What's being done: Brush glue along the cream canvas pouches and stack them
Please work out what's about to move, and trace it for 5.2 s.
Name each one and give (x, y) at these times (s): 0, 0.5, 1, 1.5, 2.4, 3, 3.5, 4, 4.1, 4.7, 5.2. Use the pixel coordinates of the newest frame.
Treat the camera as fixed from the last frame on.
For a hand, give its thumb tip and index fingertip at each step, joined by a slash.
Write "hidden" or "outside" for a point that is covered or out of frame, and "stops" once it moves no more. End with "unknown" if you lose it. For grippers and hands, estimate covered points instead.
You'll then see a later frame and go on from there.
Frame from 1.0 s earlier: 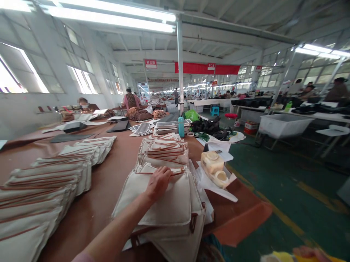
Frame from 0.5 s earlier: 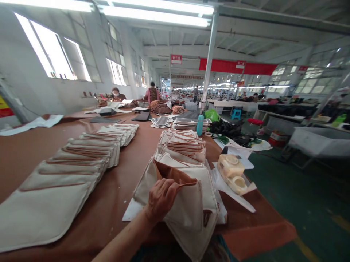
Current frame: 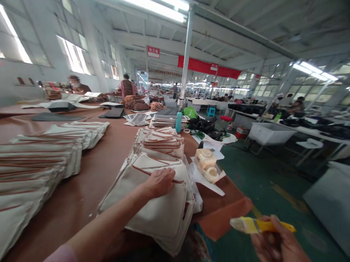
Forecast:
yellow-handled glue brush: (262, 226) (228, 169) (223, 172) (231, 176) (230, 189) (241, 215) (247, 190) (250, 176) (233, 173) (220, 170) (223, 173)
cream canvas pouch with brown zipper: (145, 200) (147, 196) (150, 200) (150, 208) (163, 219) (149, 217) (142, 216) (141, 213) (145, 206) (150, 202) (151, 208)
left hand: (170, 183)/(172, 181) (171, 179)/(169, 182) (171, 180)/(171, 183) (179, 186)/(180, 186) (189, 199)/(192, 200) (197, 231)/(199, 231) (197, 216)/(192, 212) (161, 174)/(147, 197) (157, 185)/(143, 198) (169, 174)/(167, 174) (179, 181)/(175, 185)
right hand: (271, 216)/(265, 225) (224, 166)/(224, 170) (221, 171)/(219, 172) (229, 176)/(227, 176) (232, 187)/(226, 188) (246, 198)/(241, 205) unknown

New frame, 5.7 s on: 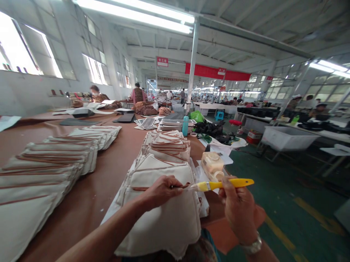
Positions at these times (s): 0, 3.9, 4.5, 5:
yellow-handled glue brush: (221, 185) hidden hidden (289, 229)
cream canvas pouch with brown zipper: (159, 220) hidden (25, 211) (25, 211)
cream canvas pouch with brown zipper: (159, 176) (159, 176) (162, 189) (164, 186)

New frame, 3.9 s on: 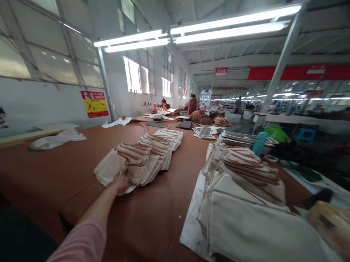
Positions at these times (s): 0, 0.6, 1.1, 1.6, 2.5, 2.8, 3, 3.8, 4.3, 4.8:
cream canvas pouch with brown zipper: (257, 229) (269, 232) (268, 228) (279, 236) (271, 247) (267, 245) (265, 244) (276, 260) outside outside

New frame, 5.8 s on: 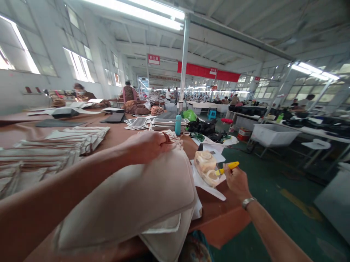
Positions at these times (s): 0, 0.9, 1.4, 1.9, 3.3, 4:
yellow-handled glue brush: (226, 168) (219, 176) (278, 187) (255, 206) (239, 206) (218, 210)
cream canvas pouch with brown zipper: (131, 200) (147, 204) (144, 211) (140, 219) (142, 256) (147, 261)
left hand: (174, 146)/(162, 151) (146, 178)/(145, 180) unknown
right hand: (226, 163)/(226, 172) (218, 177)/(218, 177) (293, 185)/(276, 185) (260, 202)/(255, 205) (241, 200)/(237, 202) (219, 202)/(217, 207)

